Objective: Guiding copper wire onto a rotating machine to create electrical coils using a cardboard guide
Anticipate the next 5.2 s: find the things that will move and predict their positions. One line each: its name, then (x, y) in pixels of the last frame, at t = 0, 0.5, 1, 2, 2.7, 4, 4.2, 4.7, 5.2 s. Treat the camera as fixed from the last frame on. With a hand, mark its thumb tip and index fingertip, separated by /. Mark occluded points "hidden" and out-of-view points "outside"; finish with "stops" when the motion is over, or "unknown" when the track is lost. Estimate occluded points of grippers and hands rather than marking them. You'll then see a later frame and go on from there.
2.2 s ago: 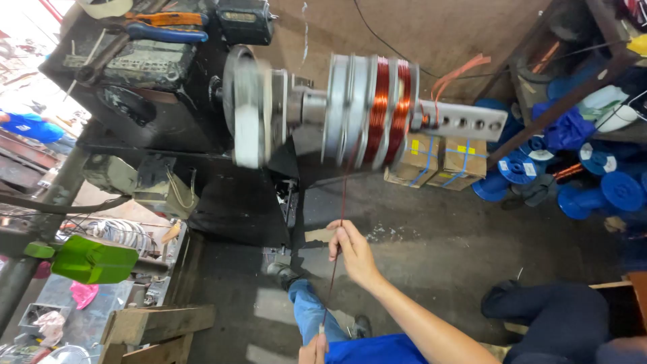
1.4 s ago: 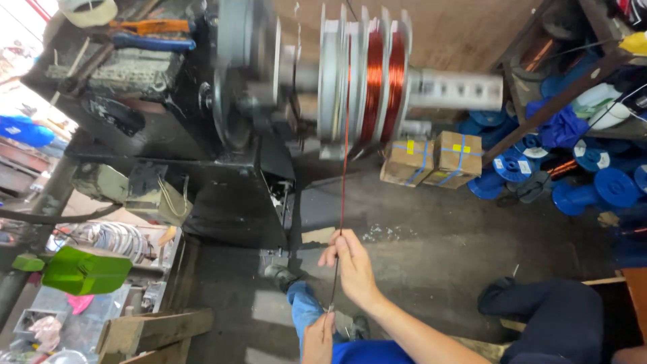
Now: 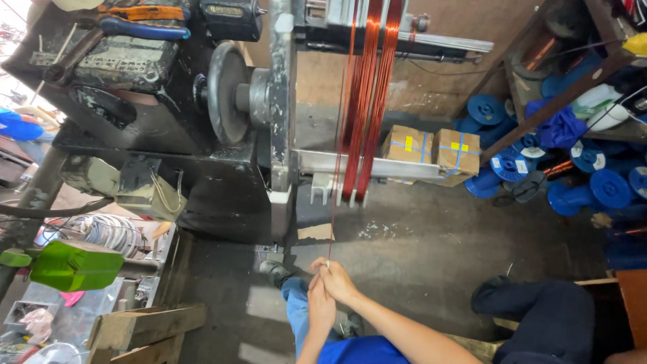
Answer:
copper wire strand: (331, 243) (332, 228) (331, 240) (330, 235) (332, 227) (328, 230) (328, 232) (330, 228) (330, 237)

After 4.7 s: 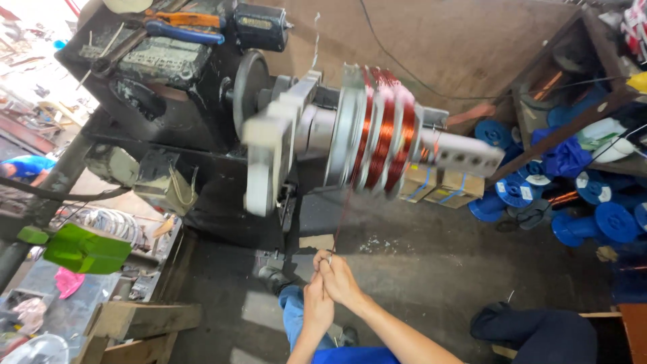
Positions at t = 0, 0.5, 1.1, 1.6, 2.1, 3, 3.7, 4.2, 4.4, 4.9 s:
left hand: (328, 278)/(333, 266) (331, 283)/(336, 282) (330, 270)/(334, 259) (330, 285)/(334, 275) (329, 286)/(334, 282) (331, 272)/(336, 266) (332, 269)/(336, 266) (327, 270)/(335, 269) (326, 276)/(332, 277) (330, 280)/(336, 280)

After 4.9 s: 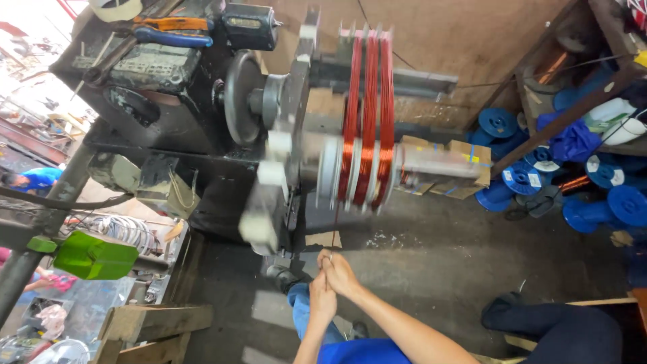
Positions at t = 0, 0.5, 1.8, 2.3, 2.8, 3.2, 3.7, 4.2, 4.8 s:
copper wire strand: (334, 235) (335, 228) (334, 231) (337, 227) (339, 221) (335, 233) (334, 225) (338, 220) (335, 233)
small pale cardboard wire guide: (330, 258) (333, 247) (332, 250) (333, 248) (334, 244) (332, 250) (331, 245) (333, 245) (332, 251)
left hand: (331, 275)/(337, 276) (333, 263)/(340, 259) (331, 261)/(340, 264) (333, 265)/(341, 264) (334, 262)/(338, 253) (333, 268)/(339, 269) (331, 264)/(338, 264) (334, 264)/(339, 258) (333, 271)/(338, 269)

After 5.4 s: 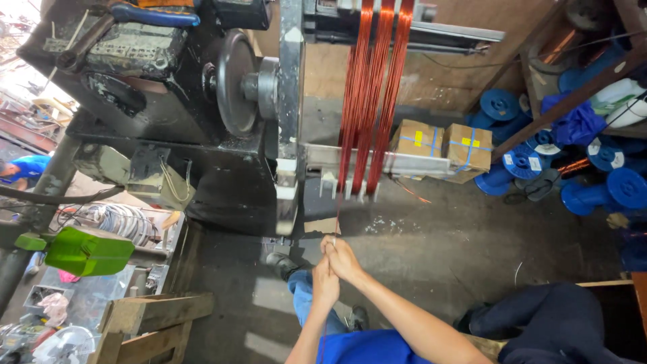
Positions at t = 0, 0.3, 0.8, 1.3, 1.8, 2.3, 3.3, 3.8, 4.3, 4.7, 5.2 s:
left hand: (335, 261)/(339, 263) (337, 264)/(342, 256) (335, 253)/(339, 244) (336, 255)/(340, 253) (337, 261)/(342, 260) (333, 253)/(337, 244) (333, 257)/(339, 252) (334, 257)/(339, 252) (338, 261)/(341, 255) (333, 252)/(338, 243) (336, 263)/(340, 260)
right hand: (330, 251)/(324, 257) (332, 251)/(327, 257) (327, 242)/(322, 248) (328, 242)/(323, 248) (331, 250)/(326, 256) (325, 238)/(320, 245) (328, 243)/(323, 250) (327, 243)/(323, 250) (330, 247)/(325, 254) (326, 240)/(321, 246) (330, 249)/(326, 257)

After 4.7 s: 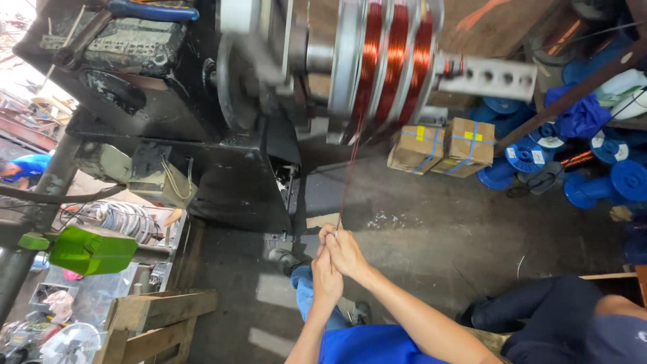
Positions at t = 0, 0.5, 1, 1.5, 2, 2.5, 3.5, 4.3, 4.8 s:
copper wire strand: (342, 207) (339, 226) (341, 205) (338, 220) (341, 202) (339, 218) (341, 214) stops
left hand: (337, 250)/(341, 241) (339, 261)/(343, 257) (336, 248)/(341, 242) (338, 255)/(343, 252) (336, 243)/(341, 233) (338, 256)/(342, 251) (336, 257)/(341, 256) (337, 252)/(340, 244) (337, 249)/(342, 239)

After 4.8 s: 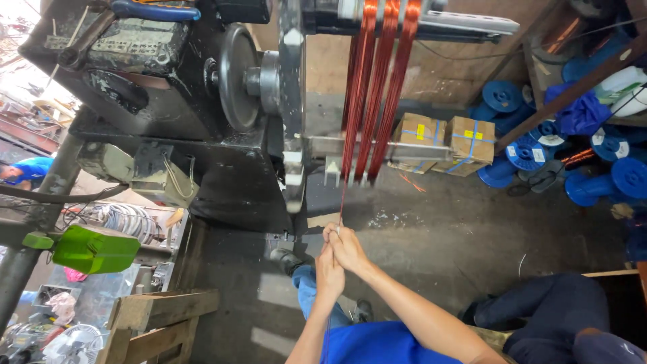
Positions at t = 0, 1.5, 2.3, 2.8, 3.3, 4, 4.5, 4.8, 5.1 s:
copper wire strand: (342, 208) (344, 199) (347, 201) (343, 211) (345, 199) (344, 216) (343, 209) (342, 222) (345, 204)

